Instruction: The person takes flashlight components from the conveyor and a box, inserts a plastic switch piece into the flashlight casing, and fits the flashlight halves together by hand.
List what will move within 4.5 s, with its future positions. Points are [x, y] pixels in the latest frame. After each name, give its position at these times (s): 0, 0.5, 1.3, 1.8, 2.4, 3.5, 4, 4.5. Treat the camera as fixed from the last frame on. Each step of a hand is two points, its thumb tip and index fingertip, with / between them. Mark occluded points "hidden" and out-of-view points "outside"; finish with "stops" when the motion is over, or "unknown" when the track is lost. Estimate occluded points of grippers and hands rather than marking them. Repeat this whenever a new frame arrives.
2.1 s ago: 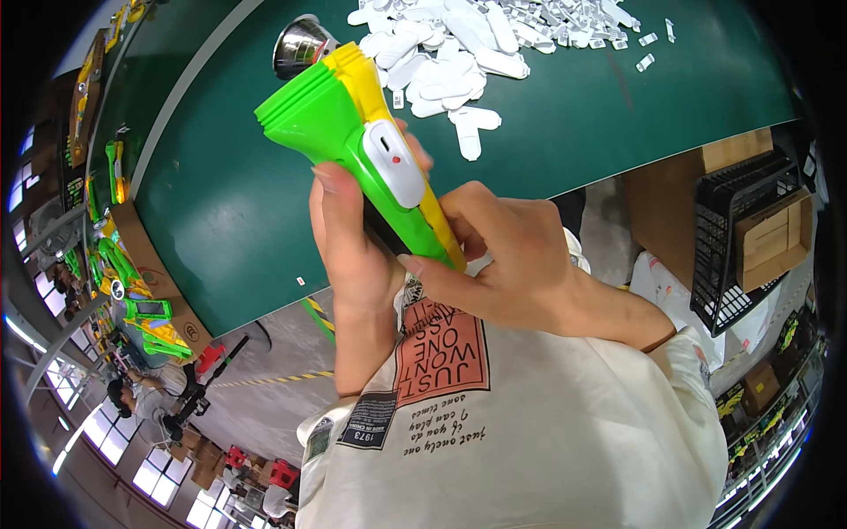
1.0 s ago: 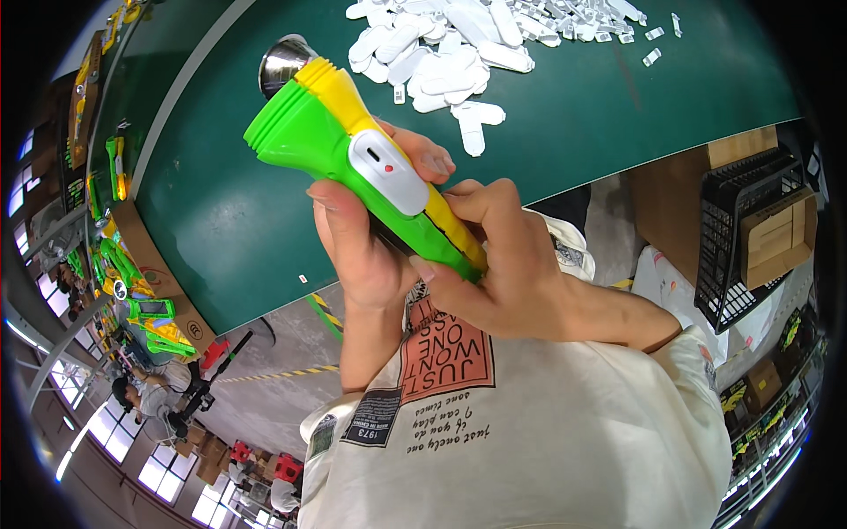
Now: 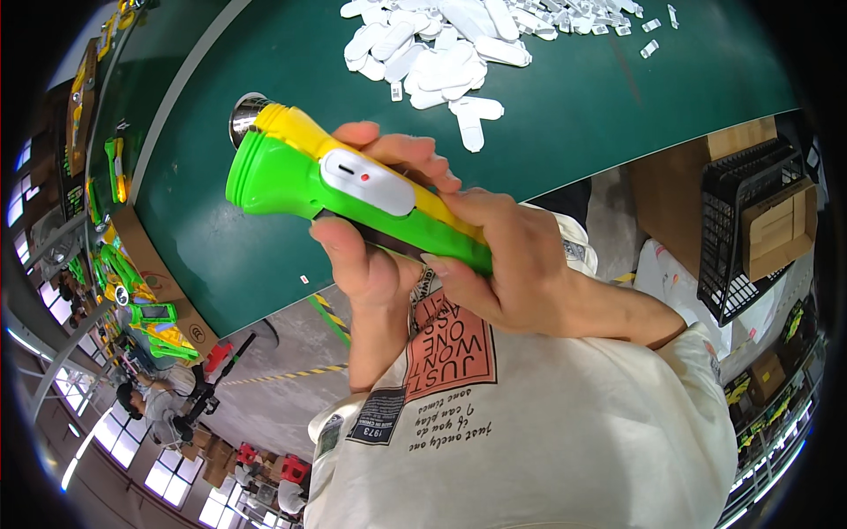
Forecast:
green and yellow flashlight casing: [357, 189] [354, 223] [545, 242] [585, 280] [547, 303] [426, 151] [423, 176] [449, 182]
left hand: [295, 244]/[356, 130] [309, 292]/[346, 171] [558, 244]/[504, 160] [559, 252]/[407, 198] [501, 274]/[407, 209] [523, 236]/[360, 93] [429, 224]/[404, 130] [375, 118]/[422, 115]
right hand: [437, 268]/[448, 206] [434, 282]/[450, 222] [587, 139]/[529, 105] [680, 154]/[526, 80] [659, 141]/[494, 95] [488, 107]/[466, 96] [481, 178]/[483, 156] [450, 161]/[456, 178]

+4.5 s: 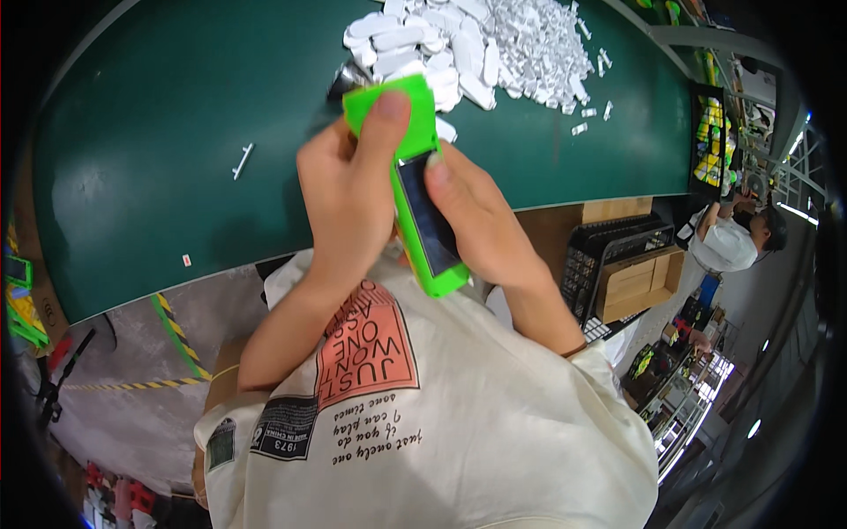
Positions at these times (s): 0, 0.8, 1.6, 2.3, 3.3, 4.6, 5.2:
green and yellow flashlight casing: [413, 183] [409, 139] [412, 128] [401, 134] [406, 165] [464, 212] [483, 205]
left hand: [390, 95]/[406, 114] [348, 42]/[416, 84] [379, 108]/[421, 73] [304, 60]/[419, 51] [347, 30]/[427, 58] [407, 96]/[497, 129] [493, 137]/[478, 157]
right hand: [426, 163]/[408, 183] [471, 136]/[393, 164] [416, 230]/[460, 157] [442, 198]/[417, 193] [466, 158]/[375, 205] [495, 253]/[411, 200] [492, 250]/[436, 200]

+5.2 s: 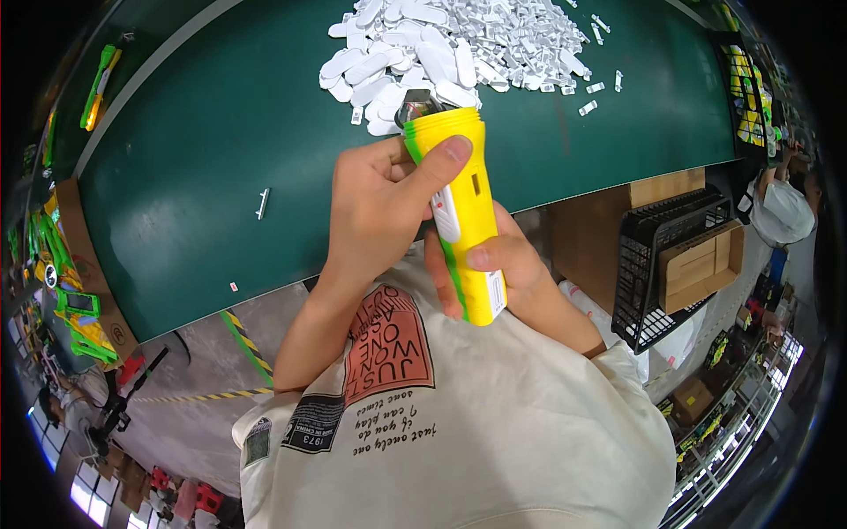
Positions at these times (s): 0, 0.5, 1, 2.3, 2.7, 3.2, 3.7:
green and yellow flashlight casing: [461, 214] [506, 199] [523, 166] [533, 164] [538, 170] [522, 169] [519, 166]
small white plastic switch piece: hidden hidden hidden hidden [513, 101] [525, 151] [526, 145]
left hand: [451, 145]/[456, 166] [439, 153]/[454, 162] [379, 107]/[387, 91] [495, 76]/[494, 68] [497, 104]/[499, 99] [519, 150]/[521, 136] [524, 141]/[516, 125]
right hand: [473, 258]/[418, 216] [507, 249]/[460, 174] [495, 190]/[493, 138] [508, 173]/[521, 133] [507, 175]/[521, 134] [497, 187]/[505, 135] [487, 187]/[500, 139]

